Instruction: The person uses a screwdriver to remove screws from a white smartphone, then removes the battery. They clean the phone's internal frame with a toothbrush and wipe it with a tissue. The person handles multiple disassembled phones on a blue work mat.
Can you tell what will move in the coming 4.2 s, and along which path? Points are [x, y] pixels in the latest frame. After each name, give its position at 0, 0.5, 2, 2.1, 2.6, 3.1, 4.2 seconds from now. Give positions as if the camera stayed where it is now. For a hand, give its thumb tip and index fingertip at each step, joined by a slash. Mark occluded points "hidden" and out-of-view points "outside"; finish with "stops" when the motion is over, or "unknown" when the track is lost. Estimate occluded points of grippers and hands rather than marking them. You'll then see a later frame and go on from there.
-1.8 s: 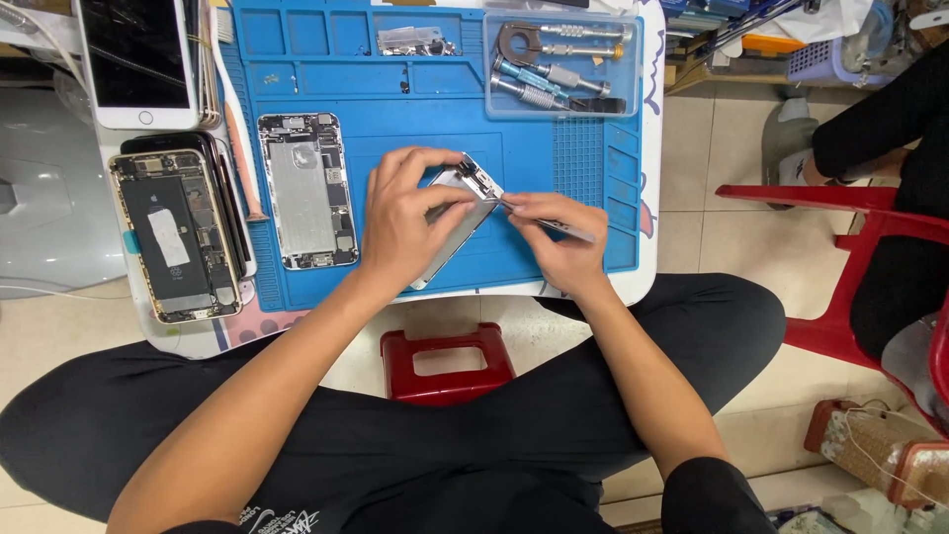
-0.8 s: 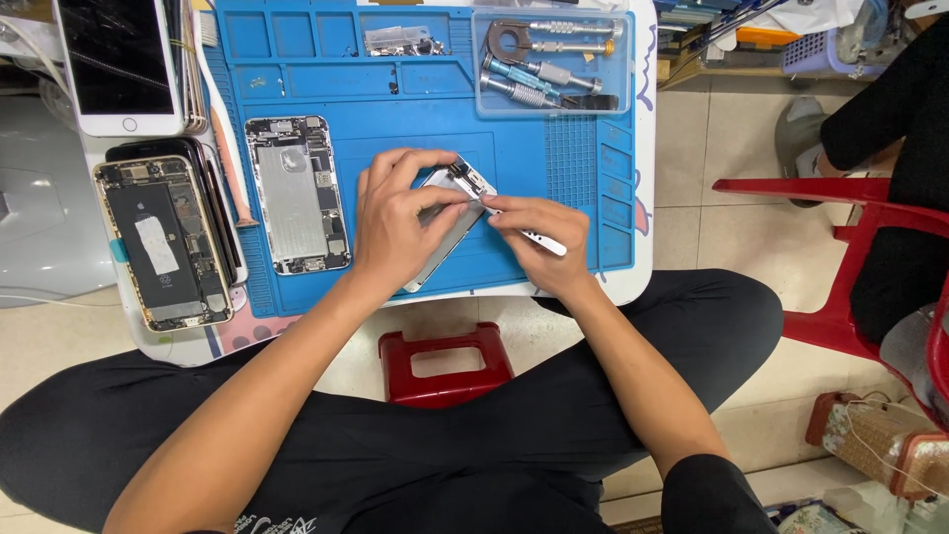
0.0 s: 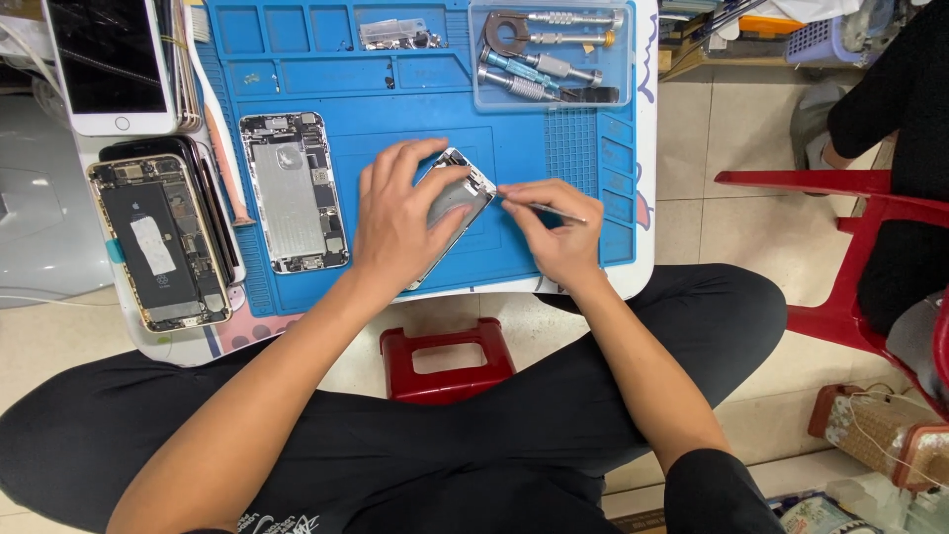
metal tweezers: [544, 209] [541, 193] [577, 203] [569, 200] [571, 181] stops
silver precision screwdriver: [564, 68] [564, 68] [564, 68] [564, 68] [564, 68] [572, 68] [538, 171]
right hand: [503, 194]/[503, 199] [505, 187]/[505, 189] [564, 166]/[544, 170] [563, 167]/[551, 170] [577, 146]/[567, 138] [589, 78]/[594, 69] [509, 173]/[509, 174]

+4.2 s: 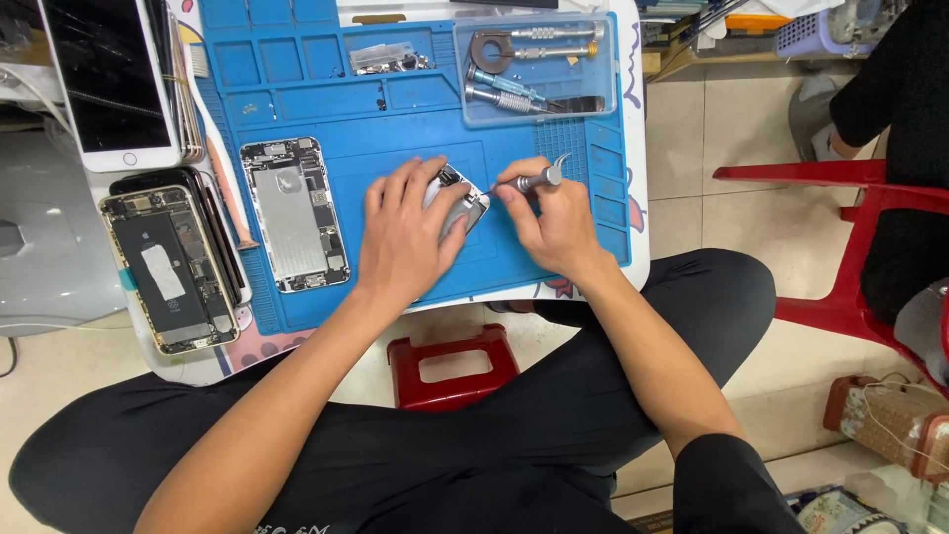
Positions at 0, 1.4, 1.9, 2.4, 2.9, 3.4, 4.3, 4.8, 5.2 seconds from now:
silver precision screwdriver: [529, 181] [501, 186] [498, 186] [492, 189] [486, 191] [480, 194] [549, 137] [548, 78] [541, 86]
left hand: [463, 216]/[463, 190] [463, 217]/[463, 191] [465, 213]/[462, 186] [464, 213]/[461, 190] [465, 213]/[462, 190] [466, 212]/[461, 191] [463, 214]/[457, 194] [461, 216]/[458, 192] [469, 241]/[440, 183]
right hand: [501, 184]/[502, 184] [483, 188]/[485, 188] [464, 179]/[487, 160] [490, 173]/[476, 157] [478, 168]/[479, 157] [487, 168]/[474, 158] [568, 119]/[557, 112] [567, 79]/[558, 73] [566, 87]/[554, 84]

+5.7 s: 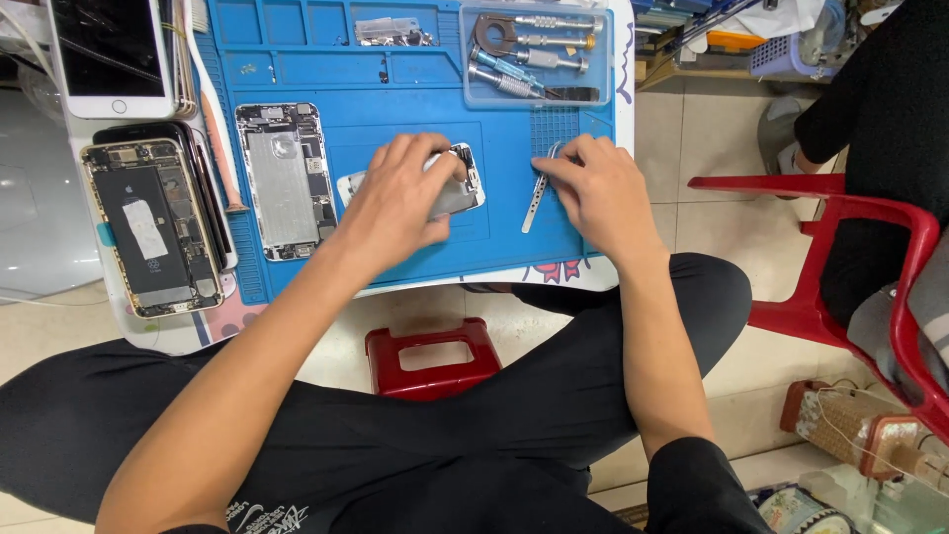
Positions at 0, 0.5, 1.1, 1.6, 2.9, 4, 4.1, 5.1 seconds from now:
metal tweezers: [537, 191] [626, 197] [639, 154] [646, 145] [642, 135] [535, 185] [534, 184] [530, 177]
left hand: [436, 220]/[454, 181] [429, 214]/[458, 187] [464, 233]/[474, 191] [467, 231]/[467, 187] stops
right hand: [559, 173]/[540, 172] [596, 186]/[592, 181] [618, 153]/[608, 145] [625, 133]/[621, 134] [621, 121]/[615, 123] [512, 171]/[504, 173] [510, 171]/[503, 173] [501, 171]/[493, 171]

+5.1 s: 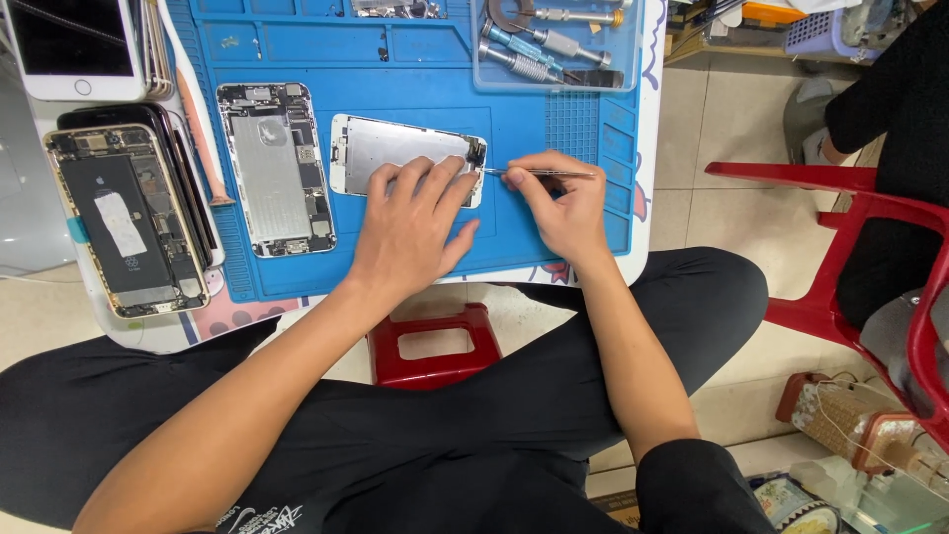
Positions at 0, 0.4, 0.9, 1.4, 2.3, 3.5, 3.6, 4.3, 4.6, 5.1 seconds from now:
metal tweezers: [543, 174] [544, 174] [544, 173] [546, 168] [578, 172] [544, 138] stops
silver precision screwdriver: [571, 47] [571, 47] [571, 47] [571, 47] [571, 47] [571, 53] [584, 44] [545, 161] [542, 171] [549, 149]
left hand: [473, 222]/[474, 181] [475, 221]/[476, 176] [474, 220]/[477, 170] [474, 219]/[476, 175] [477, 220]/[473, 179] [466, 205]/[468, 187] [466, 206]/[468, 188] [459, 208]/[463, 200] [449, 207]/[465, 196] [454, 203]/[473, 192]
right hand: [512, 165]/[503, 165] [512, 166]/[503, 166] [513, 166]/[505, 166] [515, 164]/[506, 164] [555, 145]/[552, 140] [570, 64]/[575, 47] [590, 53]/[593, 41] [532, 155]/[534, 158] [511, 167]/[519, 164] [530, 145]/[524, 149]

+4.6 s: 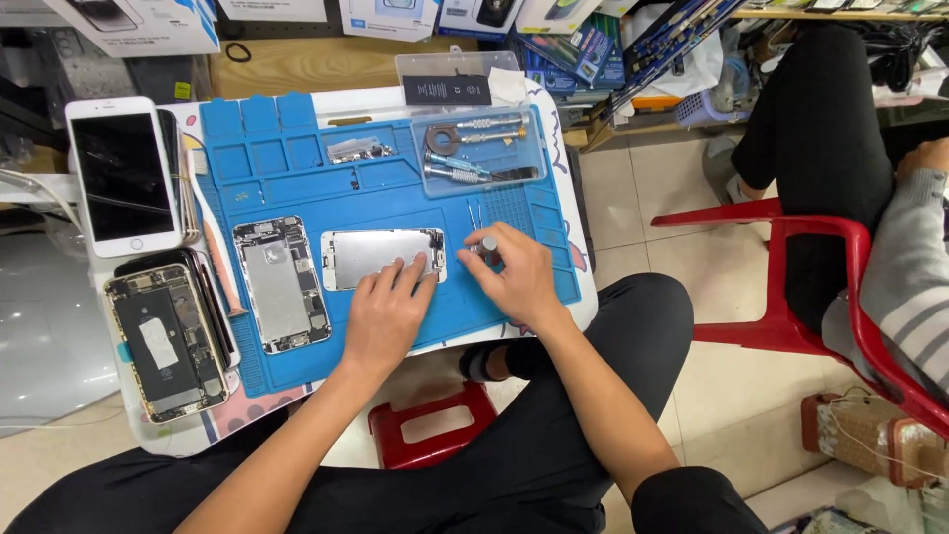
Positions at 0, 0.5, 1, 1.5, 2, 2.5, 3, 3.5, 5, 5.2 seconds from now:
silver precision screwdriver: [483, 248] [485, 231] [471, 238] [466, 239] [455, 236] [431, 238] [434, 242] [434, 246] [512, 154] [491, 150]
left hand: [421, 290]/[432, 279] [424, 285]/[438, 274] [425, 282]/[439, 269] [424, 282]/[439, 266] [423, 283]/[438, 267] [422, 283]/[439, 269] [423, 282]/[439, 269] [423, 282]/[439, 268] [440, 282]/[417, 222] [437, 285]/[423, 219]
right hand: [459, 249]/[466, 246] [471, 231]/[469, 234] [454, 241]/[457, 243] [452, 240]/[455, 244] [441, 240]/[459, 219] [437, 230]/[439, 231] [435, 240]/[437, 234] [445, 233]/[436, 230] [534, 152]/[525, 148] [508, 153]/[501, 146]

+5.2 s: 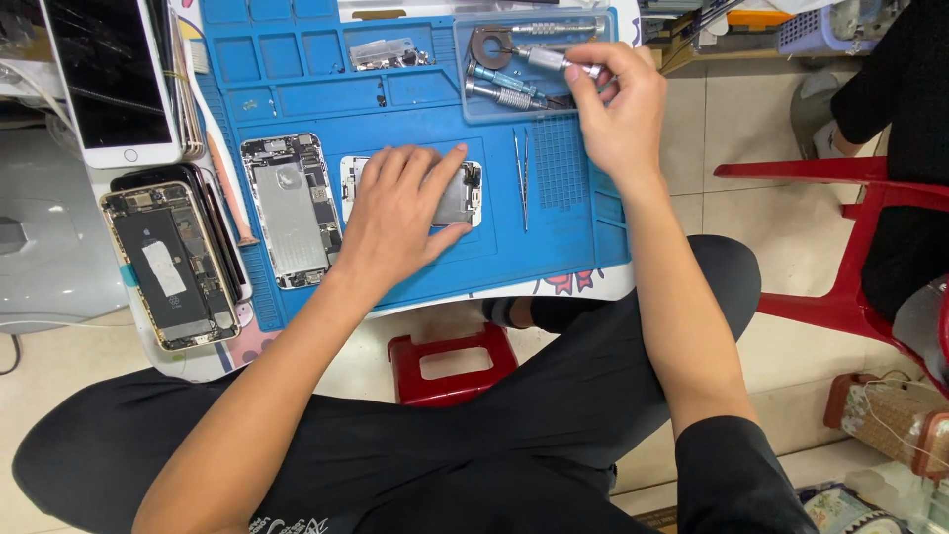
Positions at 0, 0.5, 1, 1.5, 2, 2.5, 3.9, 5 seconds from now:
white phone screen assembly: [412, 191] [410, 210] [473, 200] [492, 184] [496, 191] [492, 237] [464, 239] [465, 238]
left hand: [469, 226]/[460, 148] [460, 224]/[463, 185] [479, 218]/[479, 237] [483, 225]/[472, 258] [479, 231]/[467, 260] [477, 231]/[499, 209] [438, 183]/[441, 179] [333, 225]/[306, 141]
right hand: [575, 69]/[566, 59] [580, 79]/[569, 67] [507, 202]/[500, 208] [539, 221]/[510, 230] [539, 226]/[516, 233] [524, 212]/[521, 209] [493, 182]/[491, 175] [509, 4]/outside

